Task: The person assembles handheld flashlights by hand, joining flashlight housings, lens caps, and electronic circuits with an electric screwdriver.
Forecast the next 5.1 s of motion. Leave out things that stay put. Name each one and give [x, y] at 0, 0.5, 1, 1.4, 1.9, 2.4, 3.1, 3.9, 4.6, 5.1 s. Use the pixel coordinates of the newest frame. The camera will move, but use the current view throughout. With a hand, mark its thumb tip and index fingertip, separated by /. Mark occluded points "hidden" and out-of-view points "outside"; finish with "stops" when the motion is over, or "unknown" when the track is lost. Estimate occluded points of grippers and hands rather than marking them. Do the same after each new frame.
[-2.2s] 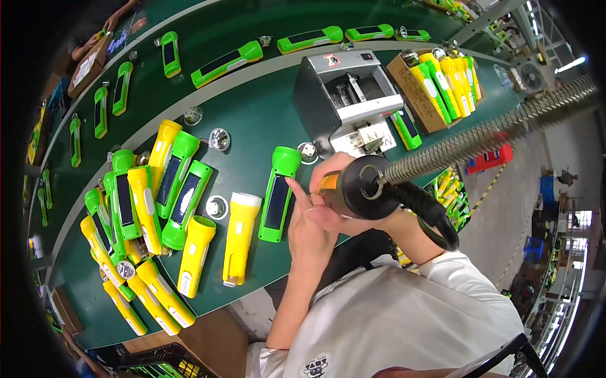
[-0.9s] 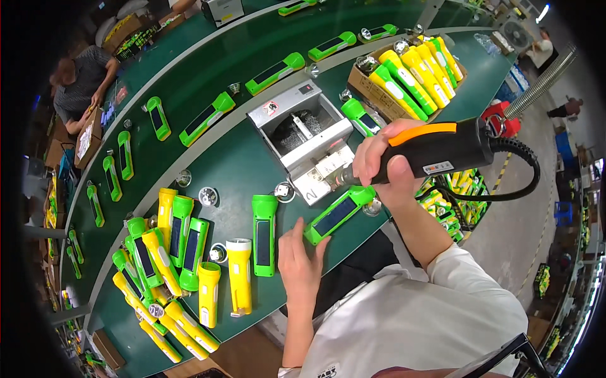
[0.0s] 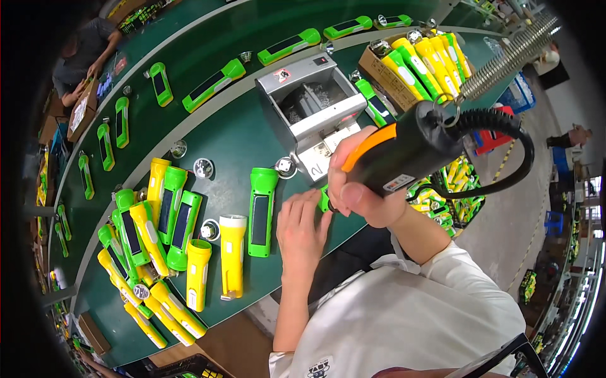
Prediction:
black and orange electric screwdriver: [398, 153] [390, 178] [373, 208] [462, 174] [450, 131] [370, 65] [399, 111] [395, 157] [449, 133] [397, 66]
green solar flashlight: [329, 198] [328, 198] [358, 173] [337, 190] [337, 195] [339, 192] stops
left hand: [327, 214]/[317, 195] [328, 215]/[319, 194] [328, 215]/[320, 198] [316, 223]/[308, 207] [337, 210]/[330, 190] [337, 207]/[331, 184] stops
right hand: [339, 189]/[336, 153] [334, 211]/[339, 170] [323, 243]/[322, 210] [447, 200]/[422, 148] [411, 142]/[405, 101] [323, 94]/[325, 85] [347, 140]/[353, 118] [343, 188]/[346, 157] [411, 145]/[402, 102] [349, 83]/[351, 85]

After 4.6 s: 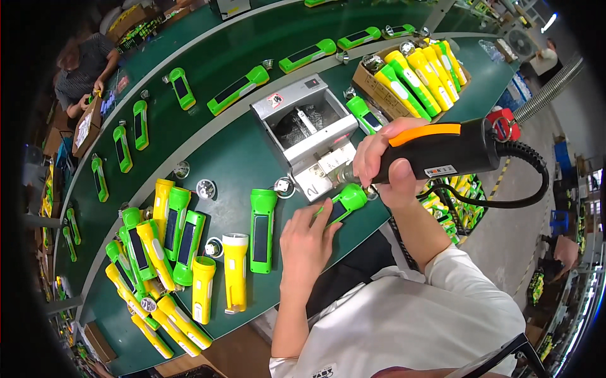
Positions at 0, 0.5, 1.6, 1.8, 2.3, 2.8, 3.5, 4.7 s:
black and orange electric screwdriver: [434, 153] [380, 88] [400, 203] [382, 208] [475, 189] [469, 165] [468, 143] [359, 90]
green solar flashlight: [336, 211] [337, 208] [338, 209] [337, 214] [334, 242] [190, 106] [201, 106] [201, 106]
green solar flashlight: [182, 89] [182, 89] [182, 89] [182, 89] [182, 89] [182, 89] [190, 54] [352, 210]
left hand: [337, 225]/[331, 203] [337, 224]/[330, 202] [336, 226]/[330, 204] [336, 225]/[331, 203] [319, 255]/[316, 230] [189, 134]/[187, 109] [194, 73]/[175, 70] [332, 237]/[315, 214]
right hand: [396, 168]/[387, 124] [333, 111]/[337, 110] [356, 228]/[359, 200] [346, 232]/[349, 206] [454, 221]/[435, 177] [465, 181]/[443, 151] [469, 160]/[443, 125] [322, 129]/[323, 113]

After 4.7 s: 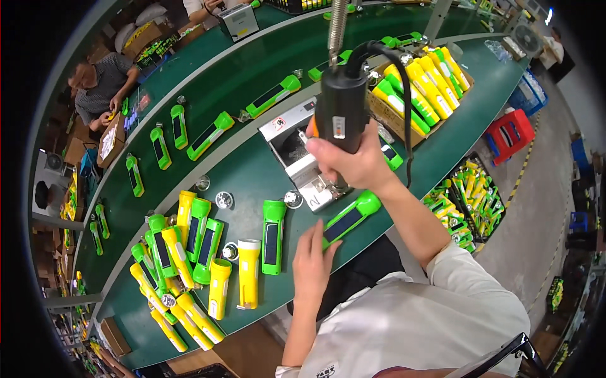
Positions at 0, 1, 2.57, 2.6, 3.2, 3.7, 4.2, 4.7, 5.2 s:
black and orange electric screwdriver: [341, 113] [344, 194] [385, 157] [387, 157] [399, 158] [371, 139] [375, 206] [363, 242] [355, 241]
green solar flashlight: [348, 218] [327, 236] [347, 220] [347, 219] [348, 219] [349, 219] [334, 226] [347, 208] [355, 208]
left hand: [337, 244]/[320, 222] [333, 243]/[292, 217] [332, 245]/[306, 225] [332, 245]/[307, 225] [331, 245]/[308, 226] [333, 242]/[310, 222] [332, 242]/[313, 223] [333, 244]/[312, 222] [332, 243]/[311, 218]
right hand: [309, 150]/[312, 135] [302, 223]/[307, 193] [341, 179]/[348, 145] [337, 178]/[344, 144] [350, 174]/[354, 144] [326, 164]/[329, 141] [327, 234]/[327, 210] [317, 264]/[321, 240] [319, 259]/[321, 239]

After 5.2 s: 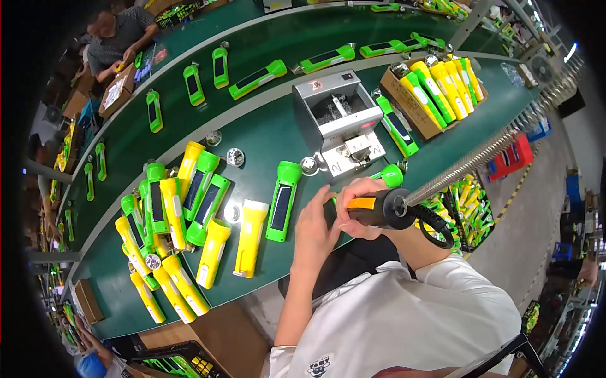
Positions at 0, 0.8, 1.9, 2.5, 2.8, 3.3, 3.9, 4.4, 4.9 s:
black and orange electric screwdriver: [377, 209] [454, 137] [413, 113] [405, 144] [404, 169] [455, 145] [403, 85] [433, 123] [425, 155]
green solar flashlight: [369, 184] [356, 187] stops
left hand: [341, 217]/[326, 188] [341, 215]/[339, 197] [356, 205]/[349, 186] stops
right hand: [336, 226]/[343, 202] [443, 144]/[427, 115] [371, 126]/[373, 114] [354, 166]/[364, 140] [358, 186]/[365, 165] [452, 154]/[431, 124] [356, 101]/[361, 98] [396, 137]/[392, 120] [382, 173]/[389, 148]

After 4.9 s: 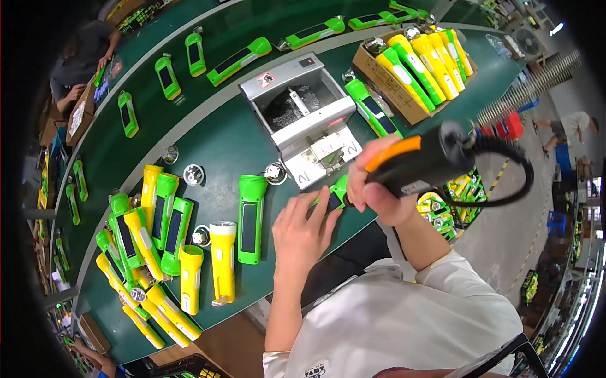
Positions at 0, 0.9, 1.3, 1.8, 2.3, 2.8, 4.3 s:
black and orange electric screwdriver: [415, 163] [495, 193] [481, 151] [487, 137] [447, 125] [389, 106] [349, 172]
green solar flashlight: [332, 199] [316, 247] [175, 93] [192, 90] stops
green solar flashlight: [195, 54] [195, 54] [195, 54] [187, 44] [232, 229] [329, 228] [311, 222]
left hand: [335, 212]/[327, 192] [307, 249]/[299, 222] [188, 121]/[179, 101] [195, 61]/[177, 56] [226, 277]/[204, 228] [310, 257]/[306, 225] [323, 230]/[266, 200]
right hand: [359, 191]/[366, 156] [488, 231]/[471, 177] [482, 168]/[459, 134] [488, 164]/[462, 122] [417, 147]/[406, 106] [327, 146]/[331, 111] [295, 211]/[298, 175]

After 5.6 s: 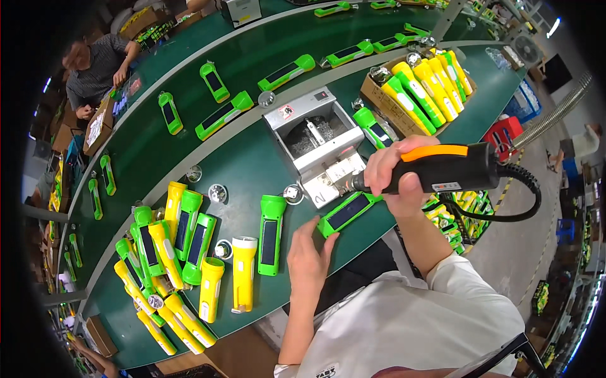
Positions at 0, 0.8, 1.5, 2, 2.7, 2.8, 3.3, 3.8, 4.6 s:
black and orange electric screwdriver: [436, 169] [399, 142] [386, 197] [384, 193] [368, 235] [365, 242] [452, 170] [396, 128] [393, 154]
green solar flashlight: [347, 212] [343, 213] [333, 220] [333, 219] [350, 202] [351, 202] [335, 224] [341, 218] [343, 219]
left hand: [334, 236]/[314, 220] [331, 234]/[323, 221] [330, 239]/[324, 222] [332, 238]/[325, 222] [332, 239]/[323, 225] [331, 238]/[324, 224] [318, 253]/[311, 239] [344, 230]/[337, 212] [346, 232]/[336, 214]
right hand: [415, 180]/[404, 142] [354, 170]/[350, 144] [336, 224]/[339, 194] [339, 220]/[339, 190] [329, 259]/[328, 238] [327, 266]/[327, 240] [425, 181]/[418, 141] [340, 156]/[349, 131] [348, 179]/[350, 153]

